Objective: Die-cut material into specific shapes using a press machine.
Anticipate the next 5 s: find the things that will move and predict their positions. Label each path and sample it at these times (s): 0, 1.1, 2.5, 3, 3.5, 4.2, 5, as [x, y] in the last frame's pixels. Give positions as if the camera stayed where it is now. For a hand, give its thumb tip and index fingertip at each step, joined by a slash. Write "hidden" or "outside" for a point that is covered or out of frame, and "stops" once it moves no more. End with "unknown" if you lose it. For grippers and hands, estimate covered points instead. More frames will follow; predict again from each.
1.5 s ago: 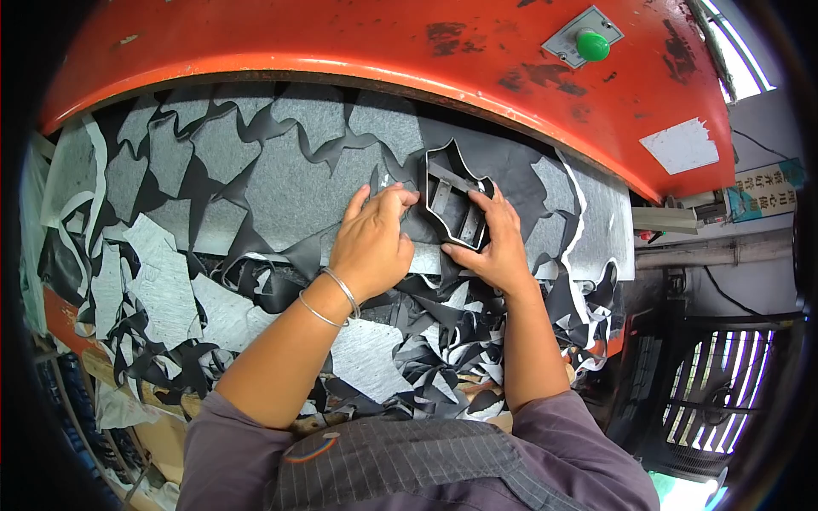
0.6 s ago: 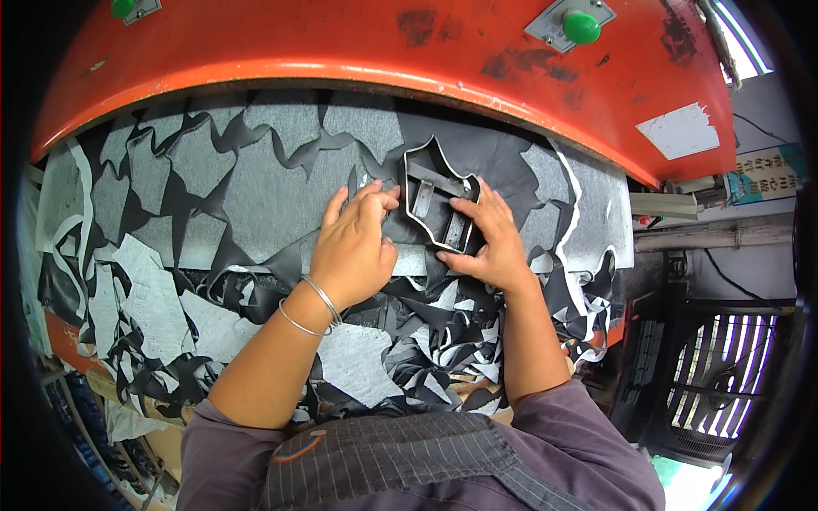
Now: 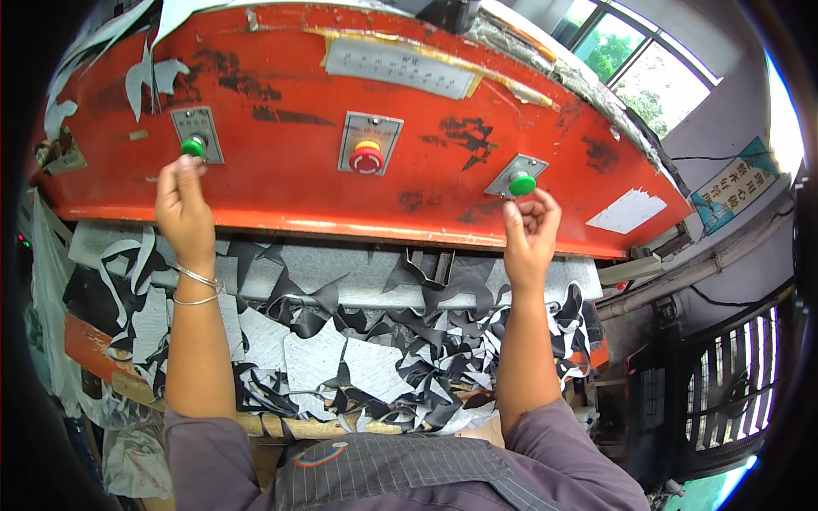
metal cutting die: [429, 268] [429, 268] [467, 269] [452, 218] [433, 207] [454, 219] [433, 209]
sliding press table with grey cutting board: [339, 294] [369, 291] [398, 248] [398, 248] [398, 248] [398, 248] [382, 285]
left hand: [185, 162]/[198, 161] [385, 414]/[363, 411] [442, 286]/[439, 285] [400, 286]/[395, 264] [396, 231]/[396, 213] [231, 129]/[237, 138] [393, 410]/[384, 412]
right hand: [507, 206]/[530, 191] [427, 426]/[432, 398] [464, 293]/[457, 279] [473, 253]/[457, 255] [430, 244]/[441, 217] [495, 172]/[511, 159] [415, 425]/[415, 405]

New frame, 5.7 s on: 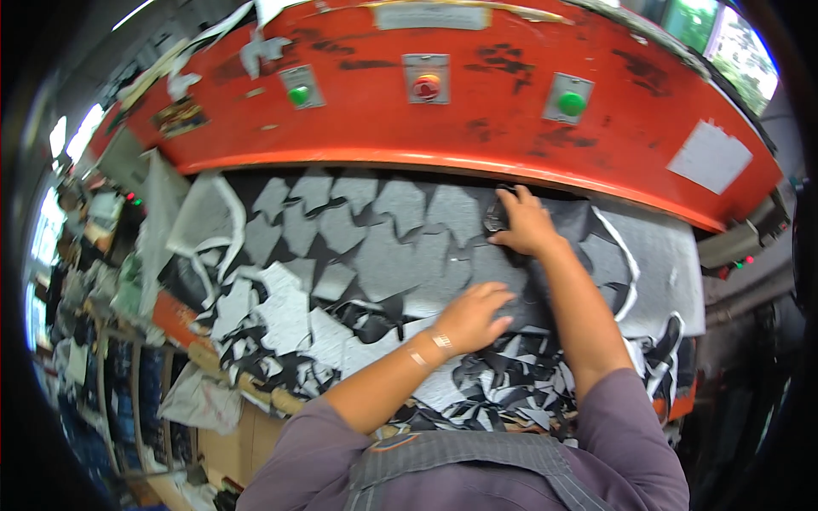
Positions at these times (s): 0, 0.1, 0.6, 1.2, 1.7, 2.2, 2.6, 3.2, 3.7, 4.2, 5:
metal cutting die: [501, 212] [516, 208] [533, 362] [552, 274] [552, 274] [552, 274] [553, 272] [548, 277] [546, 290] stops
black leather sheet with cut-outs: [412, 238] [412, 238] [412, 238] [421, 228] [421, 227] [434, 251] stops
small white-backed cut piece: hidden hidden [473, 273] [469, 267] [479, 262] [394, 251] [376, 266] stops
left hand: [506, 321]/[510, 296] [517, 323]/[519, 286] [522, 408]/[544, 369] [461, 268]/[440, 241] [469, 250]/[466, 228] [419, 260]/[413, 229] [505, 292]/[506, 280] [504, 293]/[505, 284] [443, 269]/[441, 258] [308, 332]/[304, 342] [443, 379]/[435, 371]
right hand: [495, 242]/[502, 192] [511, 238]/[518, 189] [541, 337]/[534, 321] [554, 238]/[577, 234] [585, 203]/[594, 209] [593, 253]/[608, 217] [561, 303]/[576, 248] [563, 307]/[579, 256] [565, 311]/[595, 276] [500, 394]/[532, 375] [527, 384]/[530, 341]

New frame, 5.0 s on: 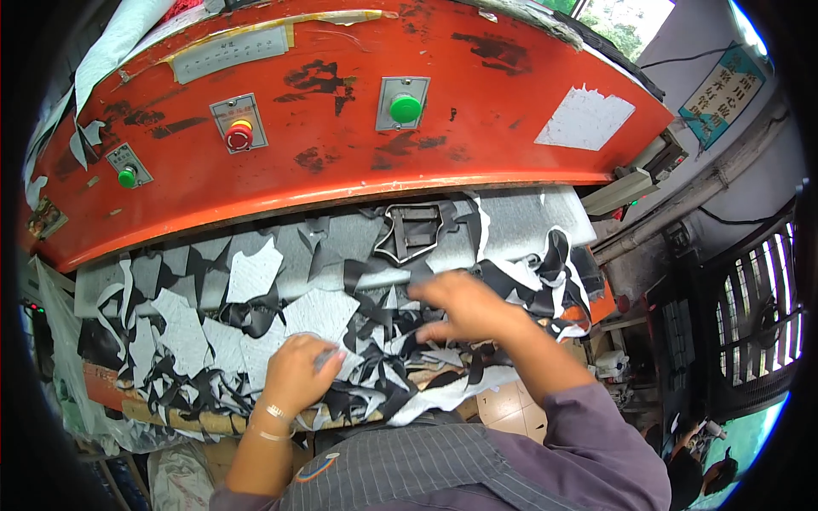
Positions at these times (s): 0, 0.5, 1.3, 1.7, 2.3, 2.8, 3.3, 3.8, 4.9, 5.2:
metal cutting die: [410, 230] [458, 280] [416, 198] [415, 187] [415, 189] [413, 189] [409, 201] hidden [415, 204] [496, 226]
left hand: [341, 357]/[332, 353] [374, 305]/[370, 299] [406, 264]/[392, 256] [404, 259]/[390, 242] [385, 223]/[379, 203] [381, 212]/[372, 178] [206, 194]/[187, 176] [196, 301]/[189, 275] [413, 263]/[400, 240] [420, 256]/[409, 231]
right hand: [428, 337]/[414, 295] [461, 321]/[453, 264] [441, 212]/[404, 199] [417, 229]/[428, 189] [421, 230]/[431, 193] [424, 227]/[429, 193] [436, 198]/[453, 165] [397, 306]/[424, 290] [411, 234]/[386, 186] [511, 238]/[489, 206]

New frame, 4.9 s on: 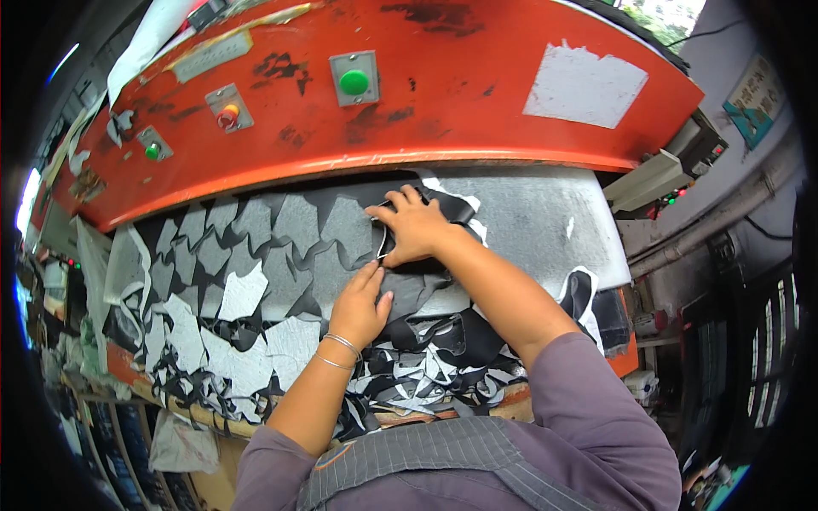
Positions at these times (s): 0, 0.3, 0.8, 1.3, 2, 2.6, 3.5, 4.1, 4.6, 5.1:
metal cutting die: [401, 231] [477, 273] [459, 379] [459, 379] [459, 379] hidden hidden hidden hidden hidden
small white-backed cut piece: [243, 293] [243, 293] [243, 293] [243, 293] [243, 293] [243, 293] [260, 308] [249, 388] [258, 385] [226, 366]
black cut piece: hidden [402, 226] [407, 230] [251, 232] [284, 365] [408, 314] [192, 347] [156, 319] [99, 342] [163, 329]
black cut piece: [412, 289] [412, 289] [412, 289] [412, 289] [402, 283] [558, 228] hidden hidden hidden hidden
bunch of white-backed cut pieces: [183, 332] [183, 332] [183, 332] [183, 332] [183, 332] [183, 332] [183, 332] [185, 338] [123, 336] [193, 347]
large white-backed cut piece: [294, 345] [294, 345] [294, 345] [294, 345] [294, 345] [294, 345] [294, 345] [303, 386] [325, 394] [280, 382]
left hand: [390, 296]/[380, 270] [396, 291]/[387, 263] [400, 236]/[378, 230] [239, 241]/[244, 243] [290, 376]/[276, 367] [397, 324]/[385, 316] [199, 358]/[178, 339] [175, 338]/[152, 329] [113, 345]/[114, 337] [180, 349]/[174, 341]
right hand: [393, 264]/[373, 210] [483, 295]/[476, 245] [402, 325]/[413, 283] [405, 304]/[411, 261] [418, 293]/[417, 268] [573, 235]/[573, 236] [273, 310]/[272, 280] [257, 386]/[261, 362] [281, 398]/[290, 372] [241, 373]/[244, 350]

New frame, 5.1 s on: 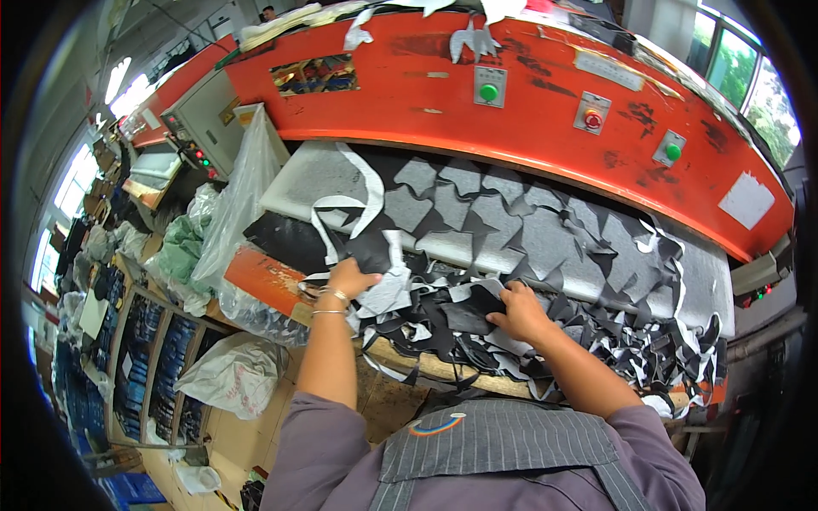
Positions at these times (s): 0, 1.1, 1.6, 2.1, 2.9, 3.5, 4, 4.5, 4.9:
black leather sheet with cut-outs: [524, 224] [524, 224] [524, 224] [524, 224] [507, 229] [555, 228] [594, 229] [626, 225] [626, 225]
bunch of white-backed cut pieces: [383, 284] [426, 323] [403, 447] outside hidden hidden hidden hidden hidden
left hand: [379, 280]/[361, 270] [404, 354]/[409, 334] [421, 489]/[395, 477] outside [391, 240]/[383, 226] [421, 252]/[425, 226] [437, 315]/[433, 312] [572, 226]/[560, 225] [639, 286]/[641, 262]
right hand: [490, 321]/[500, 298] [457, 354]/[464, 310] [539, 369]/[520, 336] [621, 219]/[623, 195] [644, 268]/[639, 255] [669, 299]/[671, 284] [694, 334]/[694, 332] [650, 363]/[655, 349] [635, 364]/[647, 357]

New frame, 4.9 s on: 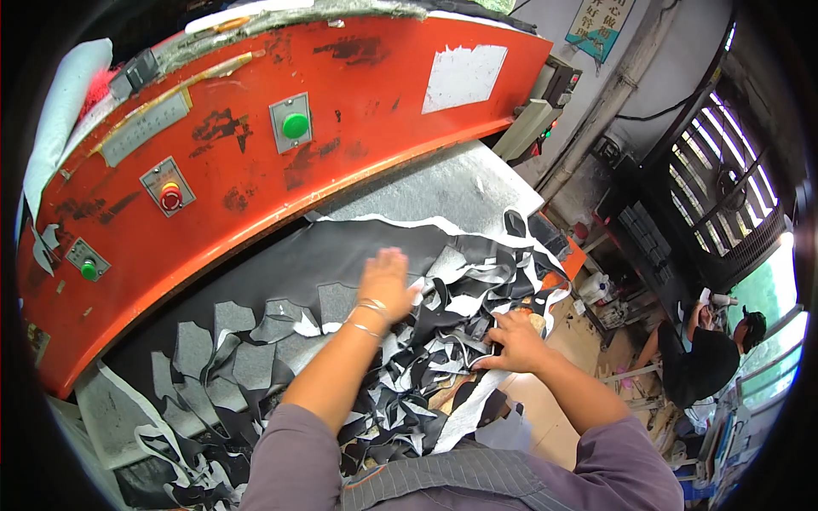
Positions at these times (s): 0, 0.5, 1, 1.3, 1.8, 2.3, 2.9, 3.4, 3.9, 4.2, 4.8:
metal cutting die: hidden [503, 253] [413, 245] [412, 244] [425, 241] [421, 252] [411, 246] [407, 256] [412, 249] stops
left hand: [416, 288]/[399, 257] [419, 298]/[408, 268] [416, 305]/[402, 290] [424, 301]/[403, 282] [420, 299]/[402, 281] [408, 299]/[393, 286] [407, 296]/[392, 281] [395, 293]/[379, 281] [405, 296]/[391, 279] [410, 296]/[396, 281] [404, 298]/[389, 287]
right hand: [481, 368]/[491, 343] [524, 301]/[529, 272] [452, 267]/[433, 244] [448, 267]/[429, 243] [448, 281]/[442, 245] [420, 227]/[417, 228] [438, 250]/[428, 227] [445, 265]/[430, 237] [450, 259]/[432, 229] stops

